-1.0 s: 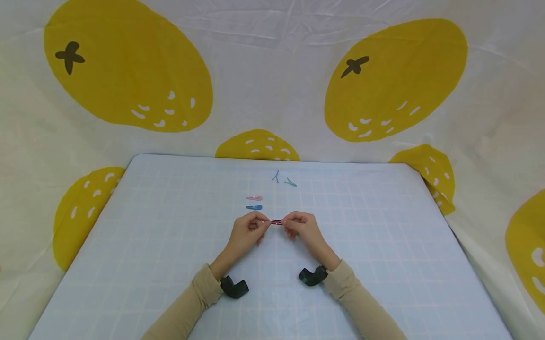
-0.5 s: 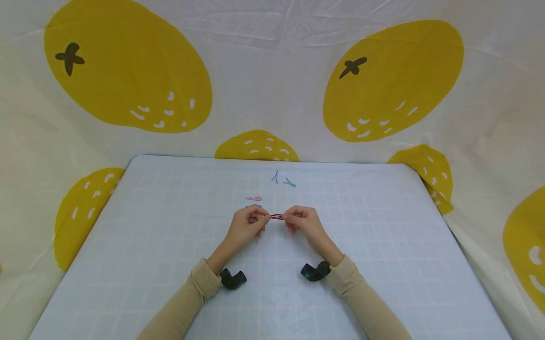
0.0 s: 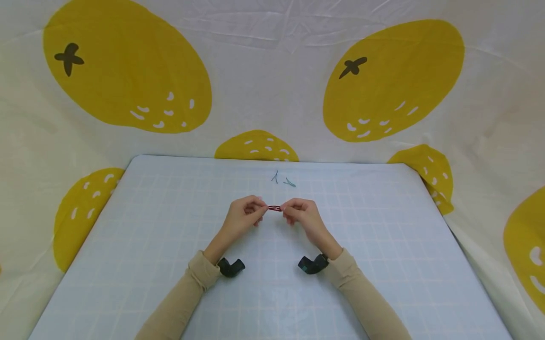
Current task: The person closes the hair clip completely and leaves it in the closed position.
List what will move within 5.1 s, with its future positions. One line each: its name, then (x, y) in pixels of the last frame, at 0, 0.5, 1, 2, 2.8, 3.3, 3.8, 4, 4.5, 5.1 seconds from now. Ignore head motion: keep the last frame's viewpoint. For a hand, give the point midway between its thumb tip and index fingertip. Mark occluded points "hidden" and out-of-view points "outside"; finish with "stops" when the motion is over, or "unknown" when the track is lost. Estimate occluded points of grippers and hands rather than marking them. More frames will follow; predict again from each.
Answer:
red snap hair clip: (274, 208) (274, 196) (273, 190) (274, 196) stops
left hand: (266, 210) (266, 198) (266, 192) (266, 198) (265, 198) (265, 198) (265, 198) (266, 198) (270, 195) (272, 181)
right hand: (281, 209) (281, 196) (279, 188) (280, 197) (280, 199) (280, 199) (280, 198) (280, 197) (281, 194) (283, 176)

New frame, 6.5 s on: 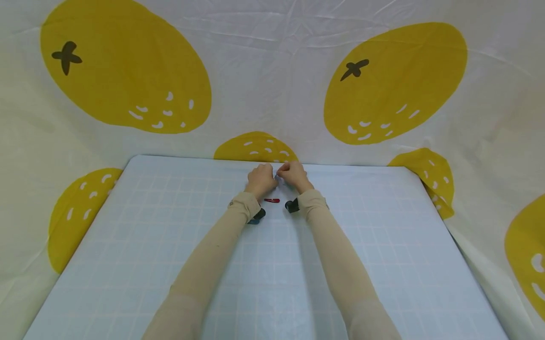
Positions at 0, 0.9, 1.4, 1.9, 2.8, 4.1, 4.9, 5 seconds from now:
blue snap hair clip: (277, 178) (277, 168) (276, 163) (277, 164) (277, 177) (273, 226) (274, 232) (274, 232)
left hand: (271, 181) (272, 173) (271, 168) (271, 166) (269, 179) (266, 228) (267, 235) (267, 235)
right hand: (277, 173) (281, 165) (281, 162) (283, 161) (285, 175) (278, 226) (279, 235) (279, 235)

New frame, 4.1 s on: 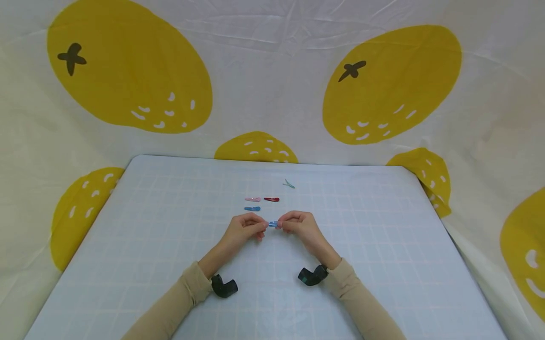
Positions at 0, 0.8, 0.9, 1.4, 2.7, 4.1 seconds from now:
blue snap hair clip: (272, 224) (274, 230) stops
left hand: (266, 226) (267, 233) stops
right hand: (278, 224) (279, 233) stops

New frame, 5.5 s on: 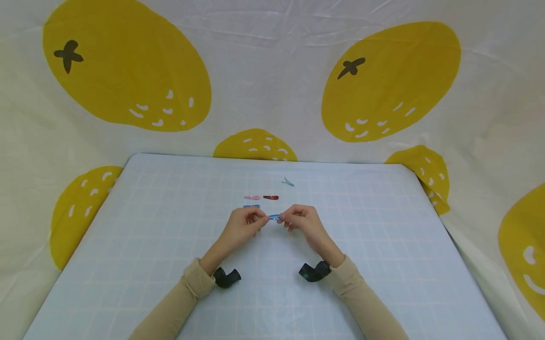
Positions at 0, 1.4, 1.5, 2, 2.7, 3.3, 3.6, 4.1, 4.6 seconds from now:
blue snap hair clip: (274, 217) (275, 192) (275, 192) (273, 197) (272, 201) stops
left hand: (267, 221) (267, 194) (267, 195) (265, 200) (263, 203) stops
right hand: (280, 218) (279, 192) (278, 192) (276, 198) (274, 203) stops

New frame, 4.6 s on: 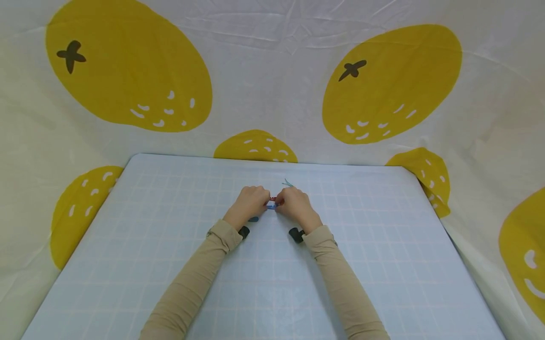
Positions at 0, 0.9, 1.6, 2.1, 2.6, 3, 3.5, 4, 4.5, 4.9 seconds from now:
left hand: (263, 206) (271, 193) (280, 174) (281, 174) (283, 178) stops
right hand: (274, 207) (283, 188) (294, 174) (292, 179) (291, 184) (291, 185) (293, 186) (294, 185) (294, 183) (295, 179)

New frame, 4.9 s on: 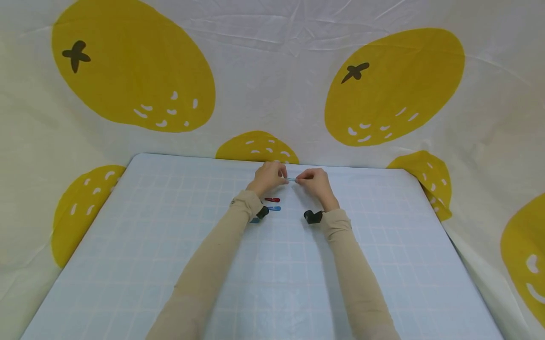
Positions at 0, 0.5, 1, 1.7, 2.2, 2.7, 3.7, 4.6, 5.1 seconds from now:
light teal snap hair clip: (291, 179) (291, 177) (289, 175) (282, 188) (278, 204) (275, 218) (272, 232) stops
left hand: (286, 181) (286, 179) (284, 177) (275, 190) (272, 207) (269, 222) (266, 236) stops
right hand: (296, 180) (296, 176) (296, 174) (288, 188) (284, 203) (280, 219) (276, 236) stops

